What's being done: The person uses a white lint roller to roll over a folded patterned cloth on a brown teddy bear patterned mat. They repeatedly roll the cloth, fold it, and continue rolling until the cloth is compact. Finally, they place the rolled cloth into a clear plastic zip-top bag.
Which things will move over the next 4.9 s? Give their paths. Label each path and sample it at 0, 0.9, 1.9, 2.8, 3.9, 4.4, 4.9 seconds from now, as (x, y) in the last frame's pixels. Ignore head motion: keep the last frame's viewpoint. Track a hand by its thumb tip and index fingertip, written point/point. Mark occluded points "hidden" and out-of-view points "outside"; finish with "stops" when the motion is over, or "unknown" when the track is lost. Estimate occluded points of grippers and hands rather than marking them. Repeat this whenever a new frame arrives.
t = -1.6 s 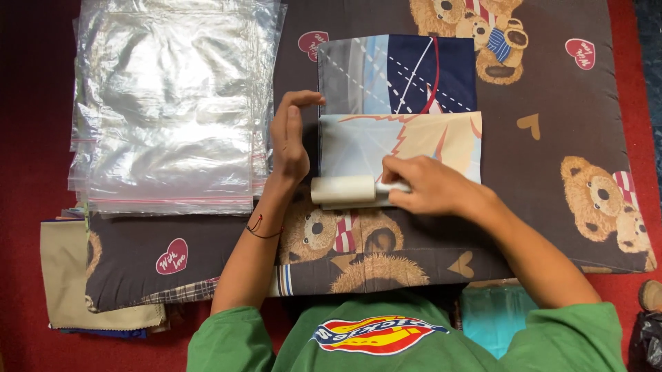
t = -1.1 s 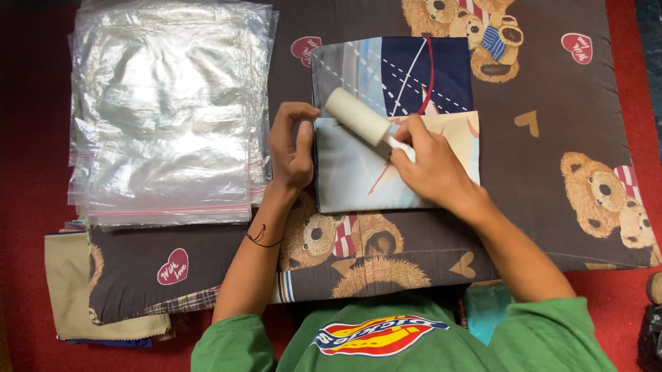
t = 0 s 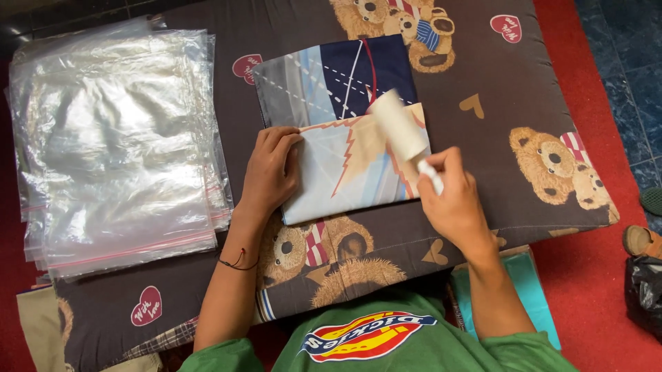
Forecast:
white lint roller: (402, 132) (436, 134) (438, 155) (339, 187) (300, 158) (347, 165) (420, 110)
left hand: (293, 148)/(301, 142) (293, 150)/(302, 142) (294, 146)/(303, 137) (271, 143)/(294, 124) (216, 152)/(246, 131) (292, 147)/(301, 138) (297, 150)/(304, 141)
right hand: (425, 180)/(431, 165) (451, 177)/(454, 167) (450, 198)/(457, 191) (372, 216)/(372, 206) (338, 158)/(336, 150) (379, 198)/(380, 184) (436, 151)/(440, 141)

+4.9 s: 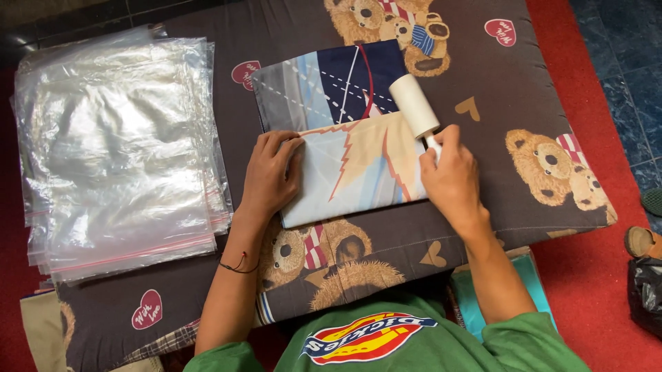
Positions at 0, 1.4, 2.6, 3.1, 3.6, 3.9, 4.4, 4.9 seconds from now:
white lint roller: (417, 113) (442, 169) (311, 216) (301, 147) (364, 161) (415, 123) (433, 149) (458, 166)
folded patterned cloth: (340, 133) (340, 133) (340, 133) (340, 133) (340, 133) (340, 133) (345, 135) (350, 161)
left hand: (296, 154)/(303, 144) (297, 155)/(303, 144) (254, 148)/(285, 127) (228, 150)/(258, 132) (295, 151)/(299, 145) (294, 159)/(299, 149) (298, 233)/(303, 220) (316, 262)/(316, 259)
right hand: (433, 153)/(437, 143) (456, 211)/(461, 203) (349, 232)/(346, 221) (332, 156)/(335, 148) (388, 193)/(392, 183) (431, 159)/(439, 150) (434, 196)/(440, 189) (447, 218)/(457, 211)

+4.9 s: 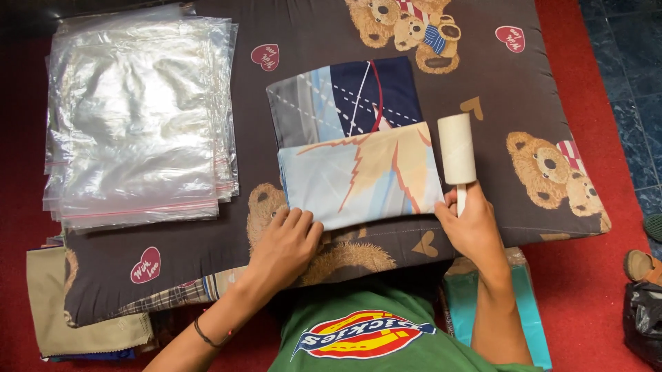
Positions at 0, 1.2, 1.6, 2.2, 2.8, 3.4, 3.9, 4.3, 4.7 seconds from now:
white lint roller: (457, 157) (415, 64) (365, 128) (345, 104) (327, 81) (300, 98) (288, 131) (324, 162) (300, 207)
left hand: (312, 235)/(312, 234) (285, 117)/(280, 93) (286, 118)/(277, 88) (260, 107)/(252, 78) (244, 109)/(239, 85) (236, 111)/(234, 91) (225, 114)/(228, 97) (249, 112)/(271, 106) (273, 123)/(297, 126)
right hand: (442, 206)/(453, 200) (437, 88)/(448, 81) (389, 134)/(401, 122) (372, 117)/(379, 104) (349, 91)/(361, 82) (322, 105)/(333, 96) (311, 142)/(322, 135) (352, 184)/(356, 177) (328, 227)/(333, 223)

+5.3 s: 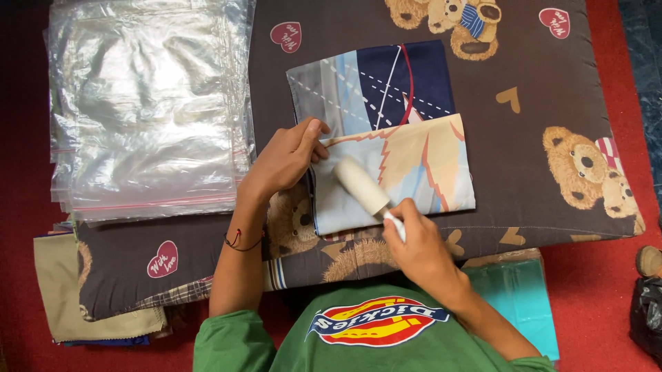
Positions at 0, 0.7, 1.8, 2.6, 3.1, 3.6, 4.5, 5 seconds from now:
white lint roller: (366, 191) (438, 141) outside outside (380, 91) (442, 53) (464, 120) (445, 159)
folded patterned cloth: (381, 137) (381, 137) (385, 124) (378, 114) stops
left hand: (313, 122)/(329, 137) (326, 133)/(331, 139) (295, 89)/(296, 88) (293, 76)/(292, 60) (335, 91)/(339, 62) stops
right hand: (388, 224)/(392, 217) (448, 178)/(456, 174) (462, 60)/(467, 49) (439, 37)/(458, 19) (403, 128)/(407, 110) (452, 97)/(459, 84) (465, 166)/(474, 155) (456, 202)/(462, 192)

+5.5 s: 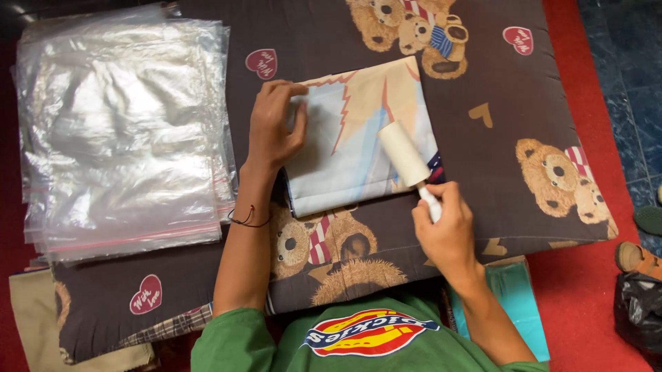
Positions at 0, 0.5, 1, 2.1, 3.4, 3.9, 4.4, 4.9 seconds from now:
white lint roller: (407, 160) (330, 220) (330, 179) (317, 83) (382, 156) (431, 159) (456, 149) (353, 204)
left hand: (303, 104)/(308, 94) (290, 96)/(301, 102) (284, 92)/(299, 96) (256, 88)/(255, 67) (305, 113)/(303, 93) (305, 112)/(304, 95) (304, 108)/(305, 94) (286, 93)/(300, 90)
right hand: (427, 202)/(431, 192) (359, 253)/(359, 243) (365, 206)/(361, 199) (349, 112)/(348, 99) (399, 196)/(401, 184) (440, 208)/(446, 197) (462, 196)/(469, 185) (380, 237)/(378, 228)

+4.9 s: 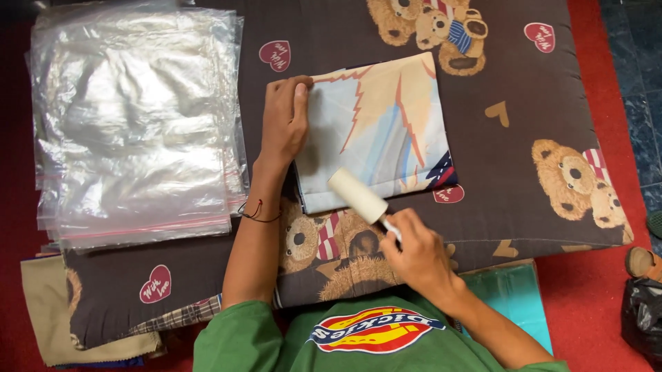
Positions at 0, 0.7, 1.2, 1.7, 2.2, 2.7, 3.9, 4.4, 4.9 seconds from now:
white lint roller: (363, 200) (336, 187) (359, 187) (359, 198) (362, 214) (348, 239) (467, 173) (464, 153) (334, 192)
left hand: (300, 86)/(314, 83) (283, 82)/(302, 82) (286, 82)/(305, 82) (287, 83)/(306, 86) (290, 84)/(307, 86) (292, 82)/(307, 86) (322, 103)/(319, 89) (319, 98)/(319, 87) (269, 72)/(292, 67)
right hand: (390, 235)/(388, 226) (373, 213)/(370, 206) (396, 219)/(393, 206) (397, 228)/(393, 220) (395, 239)/(394, 235) (391, 253)/(386, 249) (479, 218)/(485, 208) (479, 198)/(484, 189) (371, 209)/(370, 200)

